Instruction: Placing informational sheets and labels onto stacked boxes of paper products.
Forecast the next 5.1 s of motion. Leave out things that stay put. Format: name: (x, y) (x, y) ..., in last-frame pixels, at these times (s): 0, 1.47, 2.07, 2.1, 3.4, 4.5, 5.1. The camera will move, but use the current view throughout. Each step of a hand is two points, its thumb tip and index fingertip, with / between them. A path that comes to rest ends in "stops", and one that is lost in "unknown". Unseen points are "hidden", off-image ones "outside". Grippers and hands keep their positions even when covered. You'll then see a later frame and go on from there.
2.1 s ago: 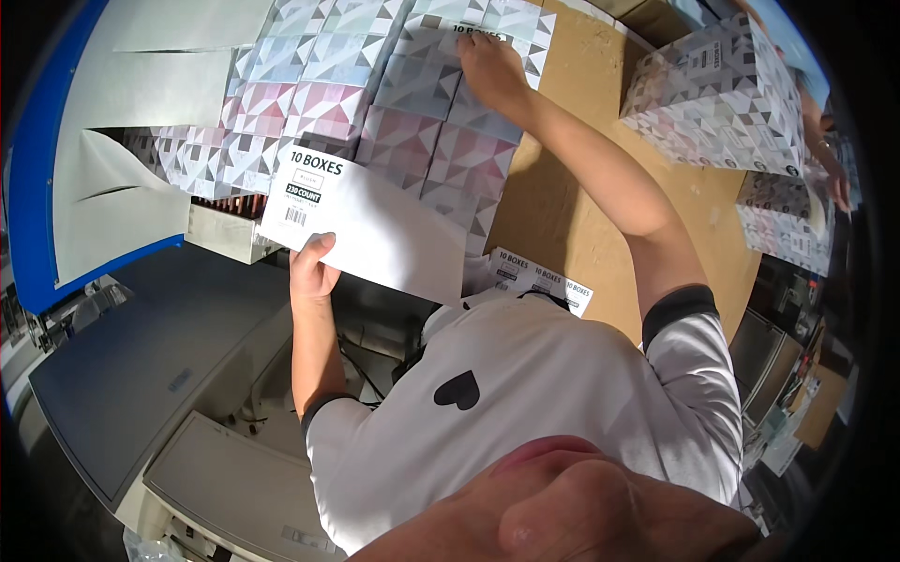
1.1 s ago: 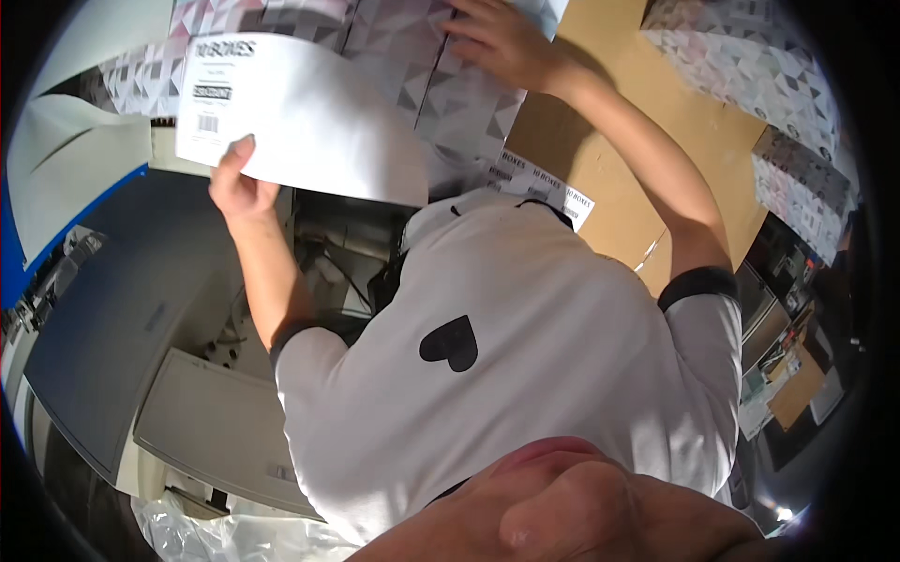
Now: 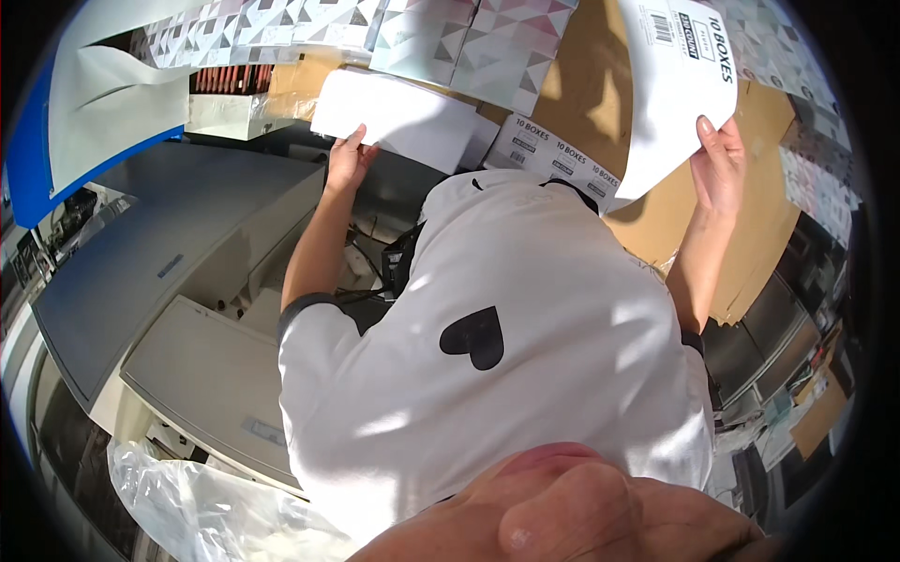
white label backing sheet: (675, 96) (703, 109) (682, 99) (682, 99) (480, 123) (395, 105) (401, 105)
10 BOXES sticker label: (686, 35) (710, 57) (693, 75) (692, 74) outside outside outside
left hand: (366, 127)/(367, 124) (673, 48)/(681, 41) (691, 68)/(694, 66) (691, 69)/(692, 66) (378, 120)/(388, 113) (405, 128)/(374, 89) unknown
right hand: (703, 121)/(698, 92) (704, 77)/(715, 66) (715, 92)/(709, 81) (714, 93)/(708, 83) outside outside outside

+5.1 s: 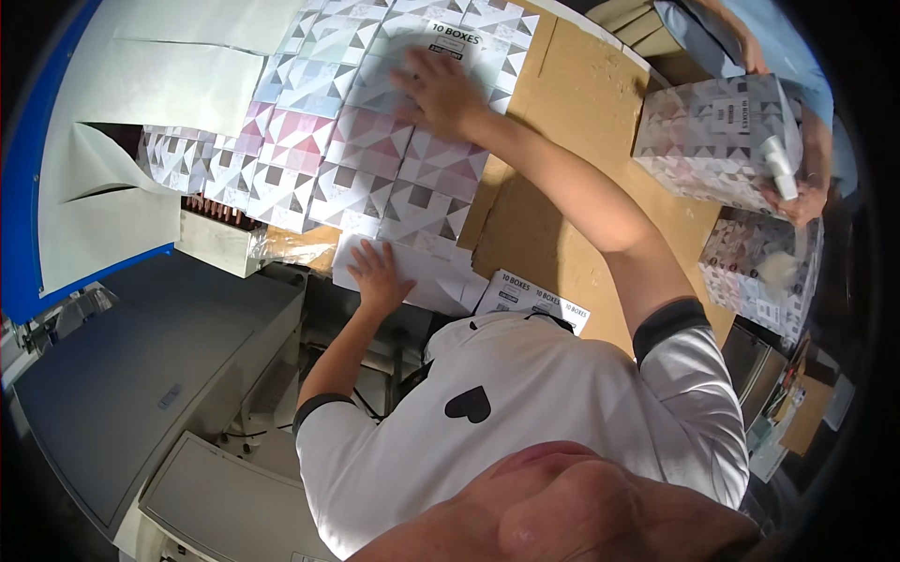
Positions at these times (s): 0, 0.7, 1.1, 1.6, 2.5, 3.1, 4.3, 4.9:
white label backing sheet: (534, 302) (534, 302) (535, 306) (562, 273) (551, 201) (541, 204) (397, 269) (359, 287)
10 BOXES sticker label: hidden hidden hidden (590, 310) (605, 208) (607, 196) (564, 215) outside
10 BOXES sticker label: hidden hidden hidden (566, 278) (566, 154) (550, 152) (391, 249) (352, 284)
10 BOXES sticker label: hidden hidden hidden (537, 239) (464, 159) (427, 186) (315, 241) (288, 268)
right hand: (400, 109)/(401, 66) (559, 268)/(565, 254) (536, 291)/(541, 278) (572, 260)/(571, 262) (599, 232)/(611, 205) (608, 221)/(604, 208) (592, 206)/(576, 195) (543, 2)/(525, 15)

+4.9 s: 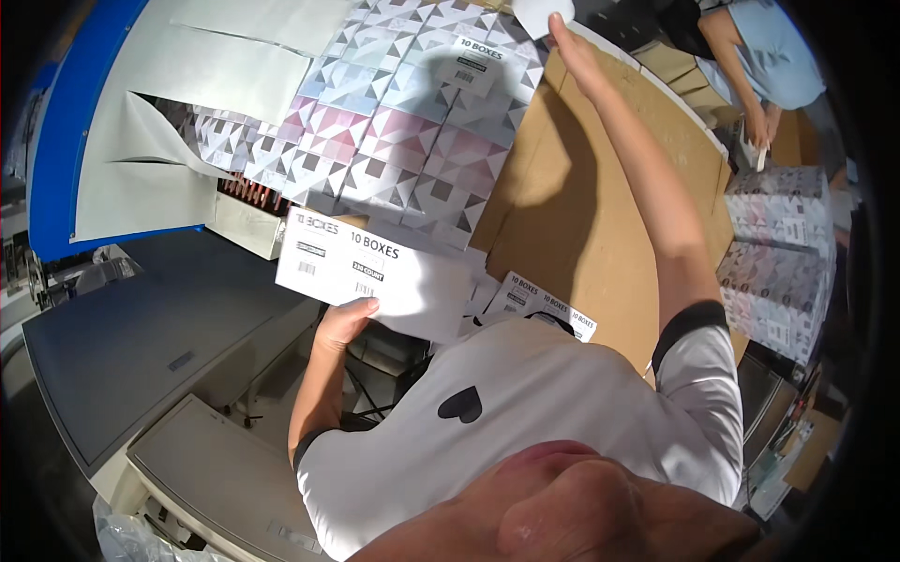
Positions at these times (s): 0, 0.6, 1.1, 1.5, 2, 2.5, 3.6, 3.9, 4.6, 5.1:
white label backing sheet: (374, 273) (425, 217) (362, 179) (297, 193) (440, 204) (388, 154) (379, 153) (377, 155) (389, 136) (260, 79)
10 BOXES sticker label: (541, 14) (581, 15) outside outside outside (437, 7) (417, 12) (389, 29) stops
10 BOXES sticker label: (368, 270) (449, 217) (363, 169) (301, 188) (460, 208) (410, 155) (394, 149) (391, 149) (428, 146) (313, 69)
10 BOXES sticker label: (311, 249) (381, 188) (286, 147) (245, 180) (411, 161) (355, 113) (340, 110) (338, 112) (360, 81) (191, 55)
geometric patterned tissue box multipack: (337, 112) (337, 112) (337, 112) (331, 65) (363, 50) (209, 264) stops
left hand: (377, 296)/(382, 265) (450, 250)/(456, 228) (354, 219)/(363, 199) (308, 212)/(311, 202) (435, 233)/(451, 221) (395, 188)/(408, 174) (383, 185)/(396, 166) (379, 182)/(390, 159) (398, 188)/(410, 159) (262, 118)/(279, 94)
right hand: (553, 20)/(540, 33) (595, 36)/(597, 64) (579, 10)/(576, 16) (403, 4)/(412, 1) outside/(525, 6) (488, 49)/(477, 32) (422, 68)/(441, 29) (417, 113)/(412, 77) (454, 151)/(452, 120) (425, 124)/(431, 81)

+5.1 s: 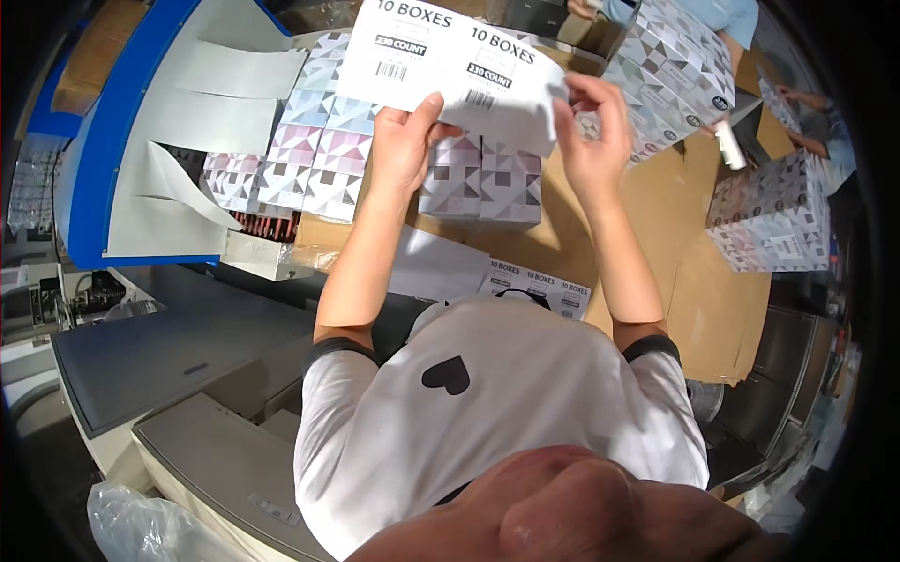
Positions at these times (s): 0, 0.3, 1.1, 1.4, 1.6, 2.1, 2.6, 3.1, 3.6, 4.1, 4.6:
white label backing sheet: (436, 267) (436, 267) (436, 267) (436, 267) (436, 267) (436, 267) (436, 267) (436, 267) (436, 267) (380, 281) (396, 283)
white label backing sheet: (453, 70) (424, 61) (421, 77) (416, 79) (405, 76) (399, 76) (380, 70) (377, 77) (310, 160) (269, 207) (287, 200)
10 BOXES sticker label: (492, 70) (471, 51) hidden hidden hidden hidden hidden hidden (318, 150) (262, 196) (288, 187)
10 BOXES sticker label: (401, 42) (387, 51) (417, 66) (412, 66) (402, 63) (396, 65) (373, 61) (370, 68) (253, 147) (214, 207) (238, 193)
left hand: (442, 99)/(451, 88) (426, 84)/(435, 62) (453, 98)/(444, 78) (447, 100)/(438, 81) (441, 96)/(432, 80) (430, 95)/(422, 79) (409, 91)/(404, 73) (403, 98)/(400, 87) (288, 157)/(288, 137) (239, 220)/(239, 205) (265, 208)/(262, 194)
right hand: (555, 104)/(565, 78) (474, 114)/(479, 85) (476, 107)/(472, 100) (476, 107)/(468, 102) (466, 105)/(461, 100) (458, 101)/(453, 100) (446, 93)/(444, 98) (435, 99)/(435, 98) (442, 190)/(438, 187) (390, 264)/(386, 258) (402, 250)/(404, 238)

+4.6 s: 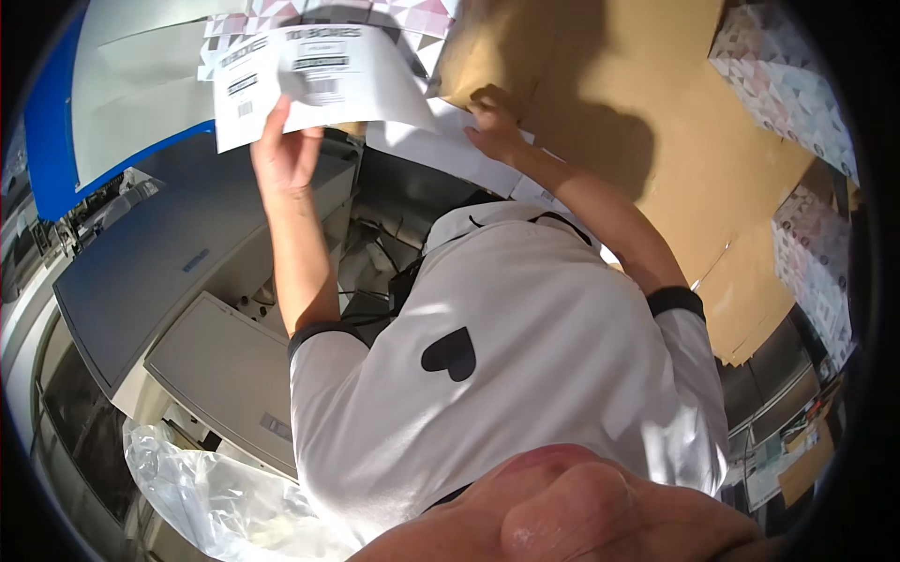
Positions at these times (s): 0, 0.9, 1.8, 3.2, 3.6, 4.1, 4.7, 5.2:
white label backing sheet: (321, 80) (575, 97) (393, 69) (359, 23) outside outside outside outside
10 BOXES sticker label: (322, 65) (627, 135) outside outside stops
10 BOXES sticker label: (242, 84) (544, 53) (355, 28) outside outside outside outside outside
left hand: (288, 101)/(280, 75) (587, 123)/(585, 93) (365, 86)/(383, 55) (350, 33)/(372, 10) outside outside outside outside
right hand: (470, 126)/(474, 109) (631, 138)/(615, 111) outside outside outside outside outside outside

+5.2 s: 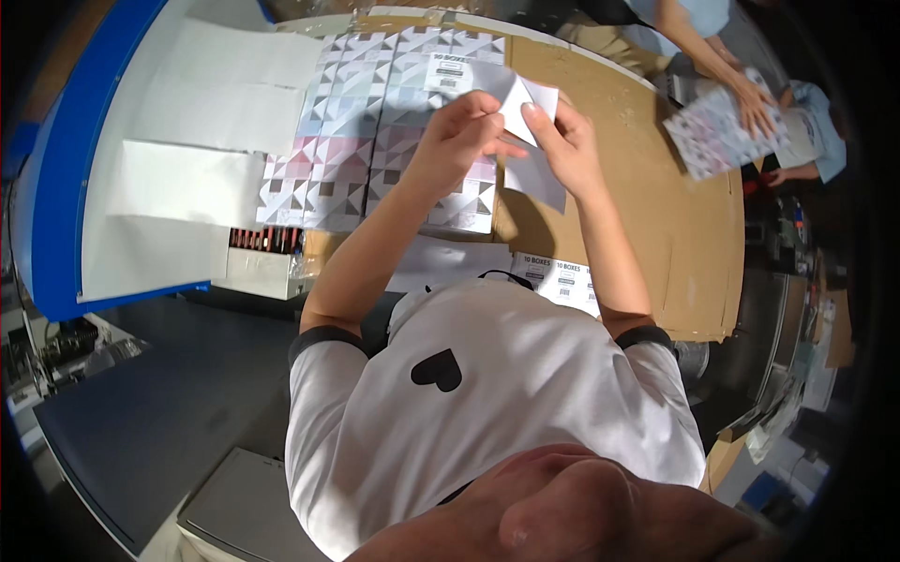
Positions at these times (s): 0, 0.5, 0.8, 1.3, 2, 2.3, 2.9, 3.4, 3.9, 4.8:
white label backing sheet: (527, 152) (437, 262) (429, 262) (429, 270) (424, 262) (418, 265) (425, 261) (383, 262) stops
10 BOXES sticker label: (526, 110) (482, 85) (358, 64) (353, 74) hidden hidden hidden hidden hidden hidden
left hand: (493, 113)/(505, 113) (389, 281)/(393, 276) (373, 277)/(376, 275) (370, 276)/(372, 275) (361, 273)/(361, 275) (361, 279)/(349, 279) (388, 258)/(367, 256) (358, 215)/(359, 209) (359, 258)/(353, 237) (326, 236)/(328, 236)
right hand: (526, 113)/(515, 105) (486, 69)/(480, 80) (366, 62)/(371, 66) (343, 90)/(342, 78) (537, 77)/(537, 71) (561, 259)/(568, 246) (486, 233)/(492, 216) (402, 267)/(395, 258) (390, 250)/(392, 240) (512, 266)/(515, 248)

